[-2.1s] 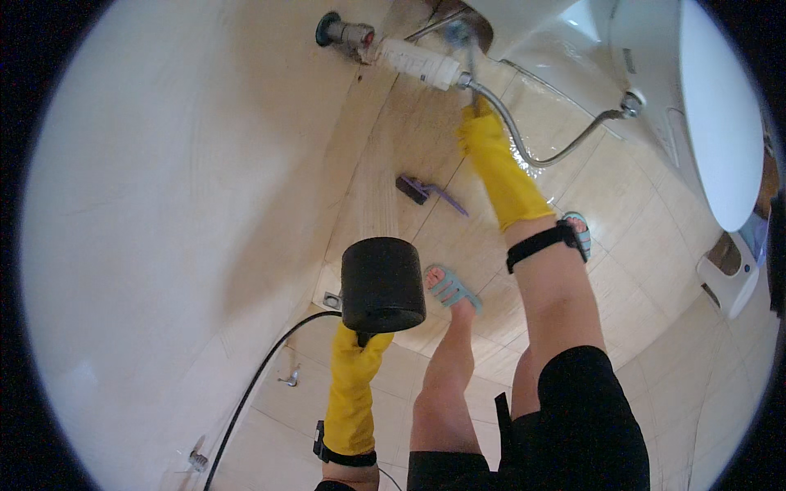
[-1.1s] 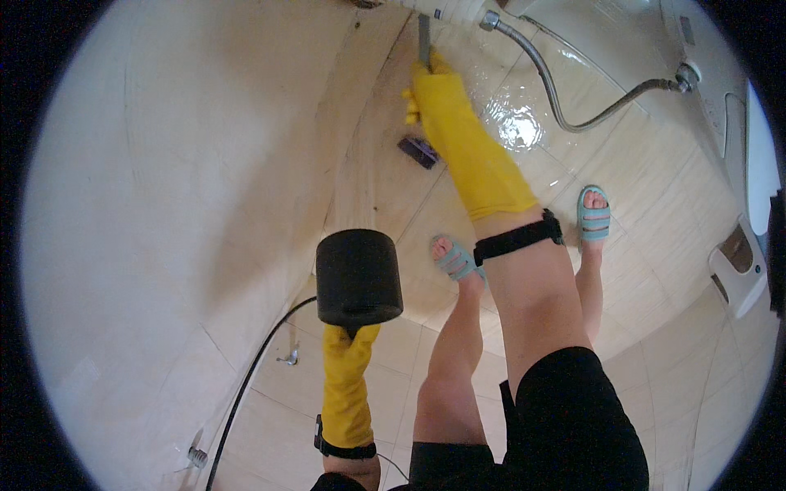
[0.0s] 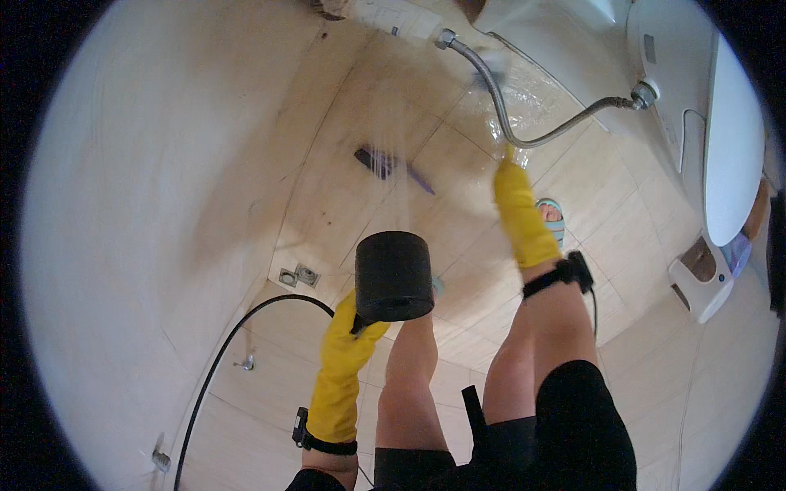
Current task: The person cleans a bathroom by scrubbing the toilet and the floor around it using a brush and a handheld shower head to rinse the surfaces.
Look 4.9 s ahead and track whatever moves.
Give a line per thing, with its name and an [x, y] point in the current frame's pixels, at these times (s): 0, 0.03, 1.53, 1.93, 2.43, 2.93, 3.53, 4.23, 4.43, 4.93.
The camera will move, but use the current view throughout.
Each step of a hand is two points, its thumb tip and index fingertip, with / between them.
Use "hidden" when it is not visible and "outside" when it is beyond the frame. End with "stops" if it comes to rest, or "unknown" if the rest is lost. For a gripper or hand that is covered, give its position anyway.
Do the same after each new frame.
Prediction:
black handheld shower head: [393, 279] [394, 280] [331, 364] [286, 376] [271, 398] [309, 374] [346, 352] [386, 325] [385, 320] [386, 275]
long gray toilet brush: [502, 120] [477, 122] [342, 162] [349, 128] [291, 169] [420, 199] [524, 207] [516, 115] stops
left hand: [385, 324]/[364, 289] [386, 324]/[365, 289] [343, 392]/[320, 371] [320, 402]/[295, 380] [308, 419]/[288, 400] [334, 407]/[307, 383] [358, 391]/[337, 371] [379, 364]/[359, 336] [380, 358]/[362, 330] [382, 315]/[369, 296]
right hand: [498, 162]/[498, 150] [486, 159]/[487, 146] [333, 209]/[335, 189] [319, 225]/[327, 191] [275, 298]/[289, 235] [434, 253]/[439, 231] [570, 306]/[578, 267] [476, 224]/[480, 197] [427, 192]/[438, 180] [404, 189]/[413, 194]

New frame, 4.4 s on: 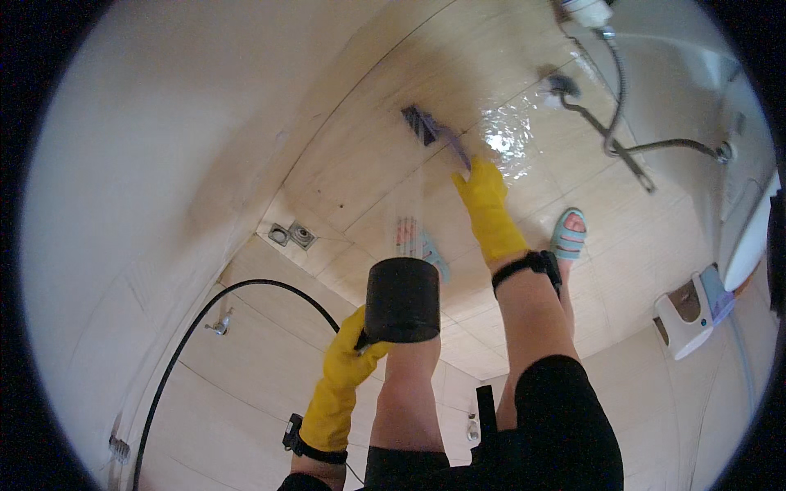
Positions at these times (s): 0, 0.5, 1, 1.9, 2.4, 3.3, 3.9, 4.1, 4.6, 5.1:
black handheld shower head: [402, 302] [411, 250] [401, 230] [385, 280] [368, 284] [415, 286] [418, 287] [413, 307] [438, 313] [392, 336]
purple scrub brush: [440, 131] [425, 128] [440, 122] [431, 57] [388, 113] [508, 53] [387, 136] [426, 145] [527, 137] [525, 158]
left hand: [389, 344]/[372, 309] [399, 295]/[387, 271] [405, 281]/[395, 255] [387, 324]/[371, 297] [376, 321]/[361, 300] [403, 318]/[380, 289] [404, 326]/[384, 296] [401, 341]/[380, 314] [423, 342]/[408, 315] [383, 358]/[365, 338]
right hand: [464, 170]/[477, 160] [438, 161]/[443, 169] [460, 148]/[469, 150] [434, 84]/[453, 96] [436, 77]/[451, 94] [495, 72]/[505, 87] [415, 147]/[432, 147] [448, 173]/[462, 173] [514, 169]/[515, 177] [539, 182]/[552, 187]

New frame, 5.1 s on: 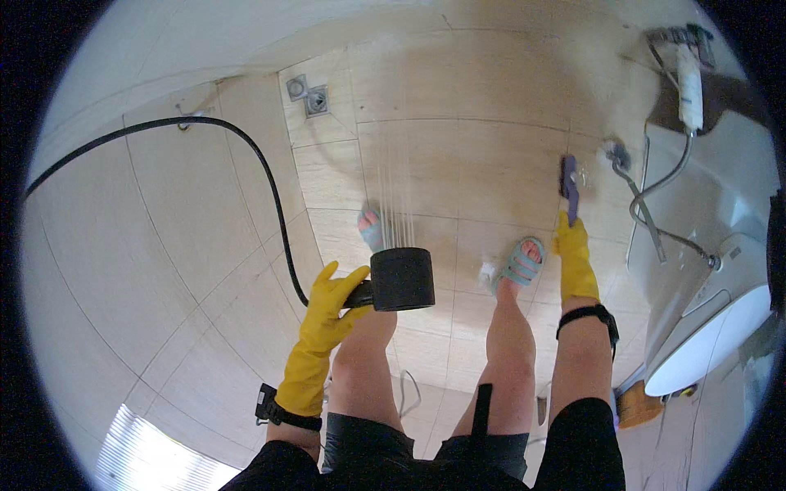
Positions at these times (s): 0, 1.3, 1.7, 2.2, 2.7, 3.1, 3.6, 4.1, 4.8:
black handheld shower head: [399, 281] [332, 265] [320, 250] [301, 252] [289, 250] [296, 252] [298, 258] stops
purple scrub brush: [570, 185] [596, 459] [673, 368] [345, 77] [274, 112] [292, 122] [295, 98] [276, 121] [268, 95]
square metal drain cover: [297, 87] [297, 87] [297, 87] [297, 87] [297, 87] [297, 87] [297, 87] [297, 87] [236, 102]
left hand: [367, 307]/[365, 270] [306, 292]/[287, 250] [298, 288]/[278, 246] [291, 289]/[269, 253] [285, 289]/[263, 253] [285, 296]/[267, 258] [286, 299]/[274, 263] stops
right hand: [561, 212]/[563, 223] [581, 400]/[597, 399] [659, 357]/[674, 357] [349, 101]/[365, 83] [290, 118]/[294, 89] [310, 124]/[309, 101] [300, 128]/[300, 105] [299, 131]/[302, 108] [283, 116]/[287, 94]

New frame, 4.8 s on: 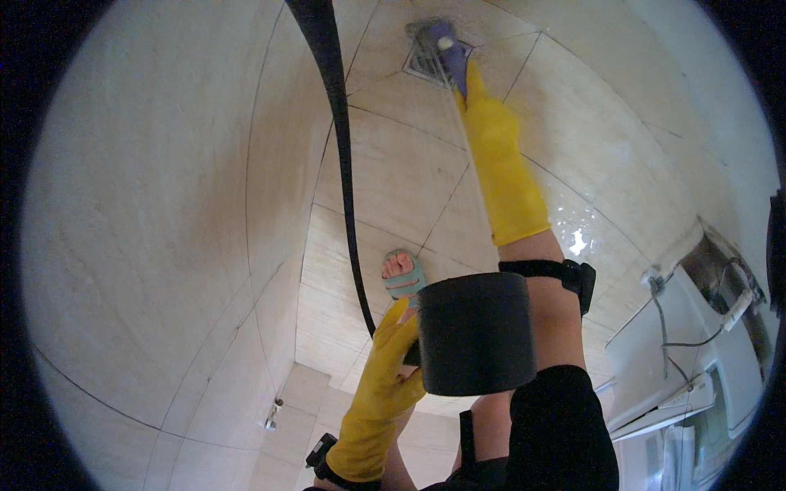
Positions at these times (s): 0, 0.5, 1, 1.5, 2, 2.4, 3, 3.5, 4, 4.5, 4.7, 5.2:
black handheld shower head: [474, 334] [477, 331] [474, 332] [478, 332] [462, 324] [489, 345] [494, 352] [562, 392] [608, 401] [614, 387] [610, 364] [608, 354]
purple scrub brush: [450, 53] [548, 95] [573, 88] [604, 100] [505, 142] [558, 190] [599, 255] [599, 305] [629, 312] [646, 316] [632, 306] [657, 267]
square metal drain cover: [421, 34] [430, 65] stops
left hand: [433, 367]/[426, 321] [427, 361]/[423, 318] [436, 361]/[428, 321] [452, 365]/[440, 324] [434, 360]/[422, 326] [457, 367]/[451, 335] [476, 370]/[472, 340] [526, 403]/[551, 374] [571, 429]/[589, 399] [573, 425]/[585, 393] [572, 413]/[575, 378] [573, 402]/[571, 366]
right hand: [457, 95]/[471, 70] [533, 128]/[557, 112] [551, 114]/[563, 114] [587, 123]/[591, 124] [525, 185]/[539, 177] [550, 237]/[551, 242] [577, 266]/[573, 272] [584, 331]/[572, 325] [613, 364]/[600, 350] [633, 358]/[613, 382] [626, 361]/[606, 359] [659, 278]/[653, 281]

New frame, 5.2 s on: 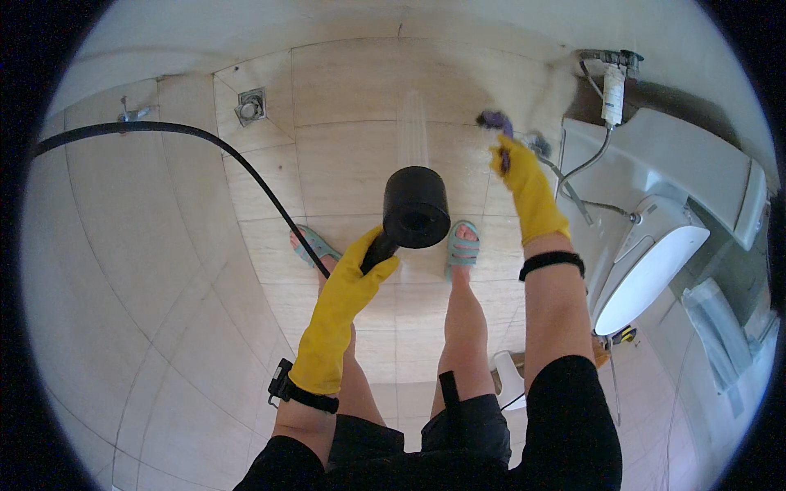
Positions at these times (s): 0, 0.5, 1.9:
black handheld shower head: [414, 210] [504, 218] [610, 340]
purple scrub brush: [500, 128] [513, 61] [513, 61]
left hand: [395, 262]/[382, 233] [468, 265]/[465, 228] [567, 392]/[571, 353]
right hand: [500, 134]/[498, 141] [502, 237]/[503, 219] [547, 355]/[546, 334]

